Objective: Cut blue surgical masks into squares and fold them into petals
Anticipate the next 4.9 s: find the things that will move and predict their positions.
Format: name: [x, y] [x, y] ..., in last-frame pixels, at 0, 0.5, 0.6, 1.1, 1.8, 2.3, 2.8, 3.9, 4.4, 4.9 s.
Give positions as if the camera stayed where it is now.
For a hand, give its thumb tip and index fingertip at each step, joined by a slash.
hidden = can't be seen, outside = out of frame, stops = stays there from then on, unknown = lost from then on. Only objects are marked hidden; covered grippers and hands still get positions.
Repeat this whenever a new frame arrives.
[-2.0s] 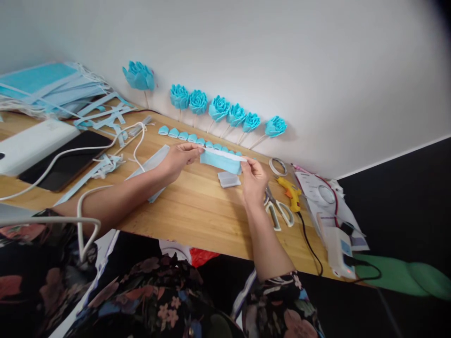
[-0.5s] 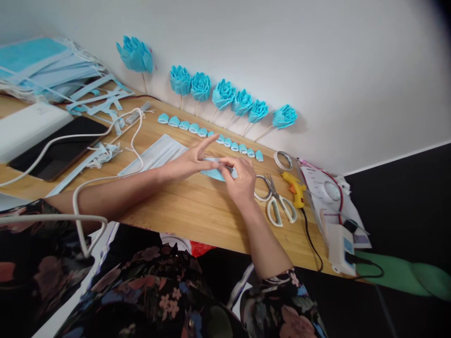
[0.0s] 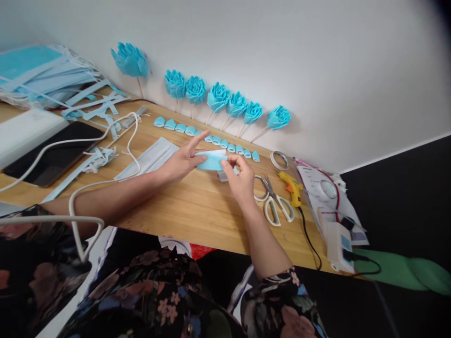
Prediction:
blue mask fabric strip: [212, 161] [213, 164] [214, 164] [215, 163] [211, 170] [214, 162] [215, 163] [217, 165] [211, 157] [205, 152]
right hand: [223, 161]/[223, 163] [225, 160]/[226, 156] [225, 160]/[227, 154] [225, 159]/[228, 150] [219, 162]/[218, 166] [219, 164]/[221, 152] [218, 167]/[218, 150] [218, 162]/[220, 167] [260, 171]/[257, 174] [277, 206]/[282, 194]

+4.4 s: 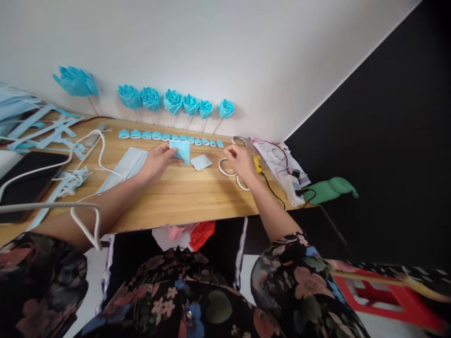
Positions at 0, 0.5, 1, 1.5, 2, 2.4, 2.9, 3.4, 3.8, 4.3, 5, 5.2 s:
blue mask fabric strip: [181, 150] [176, 147] [176, 147] [179, 149] [185, 156] [186, 155] [177, 150] [191, 168] [193, 162] stops
white-handled scissors: [242, 178] [245, 171] [210, 187] [204, 189] [199, 182] [203, 180] [221, 184] [233, 180] stops
left hand: [180, 148]/[176, 151] [179, 147]/[176, 147] [177, 146]/[179, 146] [178, 149]/[185, 147] [187, 155]/[191, 155] [187, 153]/[188, 155] [183, 148]/[184, 142] [194, 170]/[190, 141] [191, 163]/[193, 153] [191, 159]/[187, 168] [189, 159]/[189, 162] [188, 157]/[187, 158]
right hand: [224, 152]/[223, 155] [245, 176]/[247, 166] [217, 181]/[197, 183] [208, 186]/[192, 187] [204, 180]/[189, 181] [210, 176]/[194, 178] [219, 194]/[218, 179] [203, 165]/[200, 159] [197, 150]/[198, 156] [203, 150]/[203, 156] [189, 161]/[191, 154] [190, 163]/[191, 159]

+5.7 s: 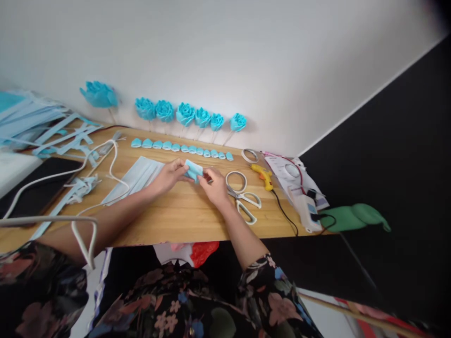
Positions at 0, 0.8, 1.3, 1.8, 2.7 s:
blue mask fabric strip: [193, 171] [193, 171] [196, 176] [197, 178] [200, 179]
left hand: [193, 166]/[188, 170] [196, 170]/[196, 171] [199, 174]/[196, 176] [200, 175]/[196, 176] [200, 183]/[204, 172]
right hand: [199, 176]/[198, 176] [201, 174]/[199, 171] [203, 173]/[201, 163] [206, 172]/[201, 164] [197, 177]/[196, 179]

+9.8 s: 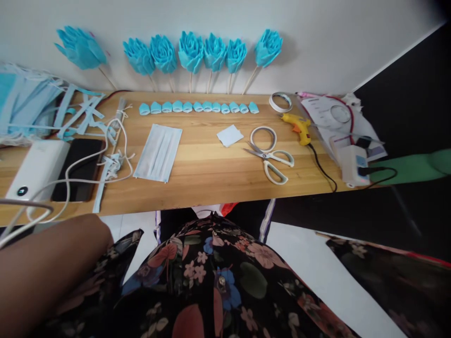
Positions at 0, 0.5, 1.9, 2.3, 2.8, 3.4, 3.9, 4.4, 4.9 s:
blue mask fabric strip: hidden [215, 159] [219, 140] [219, 138] [218, 128] [216, 127] [218, 128] [218, 128] [213, 125]

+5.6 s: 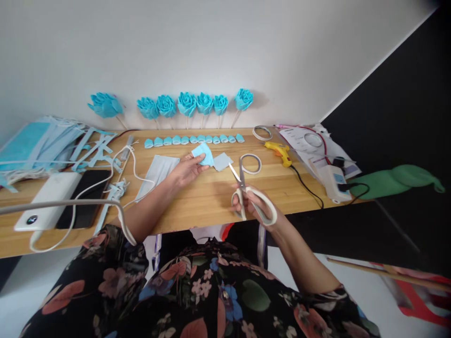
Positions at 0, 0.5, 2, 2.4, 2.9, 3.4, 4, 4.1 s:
white-handled scissors: [245, 191] [232, 189] [226, 184] [226, 180] [227, 181] [229, 183] stops
right hand: [247, 191]/[234, 186] [234, 191]/[221, 189] [226, 184]/[215, 185] [228, 179]/[216, 180] [232, 178]/[219, 181] [232, 180]/[219, 184] [226, 186]/[218, 187] [225, 186]/[217, 187]

